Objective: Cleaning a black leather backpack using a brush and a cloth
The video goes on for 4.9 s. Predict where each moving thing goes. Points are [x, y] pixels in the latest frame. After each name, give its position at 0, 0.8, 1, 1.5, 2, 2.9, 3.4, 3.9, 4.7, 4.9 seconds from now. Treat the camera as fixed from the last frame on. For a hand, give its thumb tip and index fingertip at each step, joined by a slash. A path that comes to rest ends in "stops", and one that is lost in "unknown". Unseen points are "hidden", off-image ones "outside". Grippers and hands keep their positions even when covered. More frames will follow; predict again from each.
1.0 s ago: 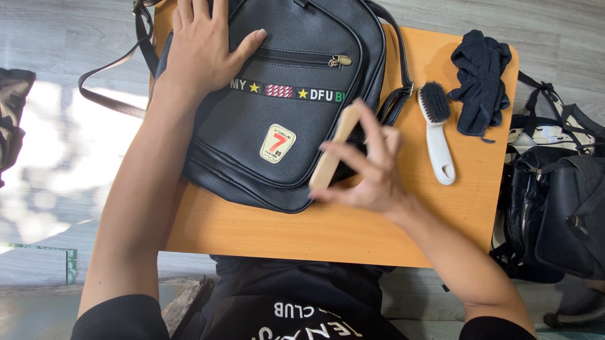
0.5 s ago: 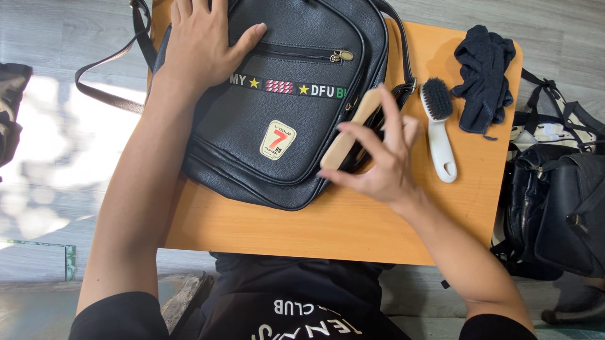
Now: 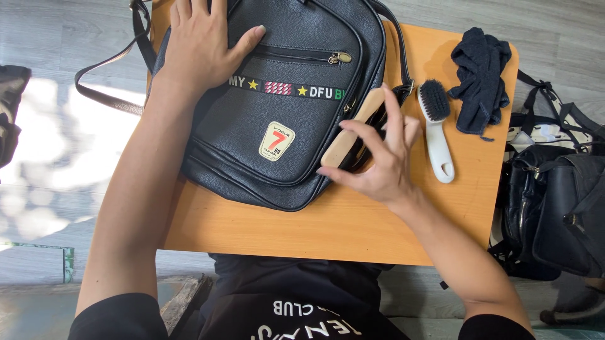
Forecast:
wooden brush: [353, 128] [345, 135] [323, 162] [321, 166] [322, 172] [312, 186] [311, 184] [310, 182] [325, 169] [327, 154]
right hand: [314, 176]/[337, 129] [313, 180]/[334, 132] [300, 210]/[314, 156] [299, 211]/[312, 161] [303, 212]/[316, 167] [299, 230]/[307, 179] [295, 229]/[303, 172] [294, 228]/[304, 171] [298, 220]/[316, 163] [301, 204]/[318, 149]

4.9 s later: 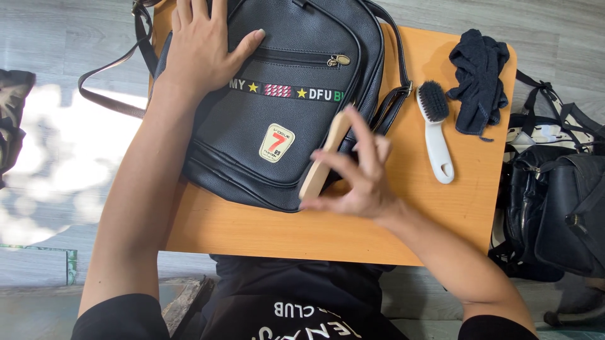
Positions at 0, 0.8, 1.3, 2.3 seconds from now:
wooden brush: [325, 156] [311, 177] [312, 172] [350, 120]
right hand: [300, 206]/[316, 151] [294, 225]/[306, 167] [294, 220]/[308, 164] [319, 166]/[343, 116]

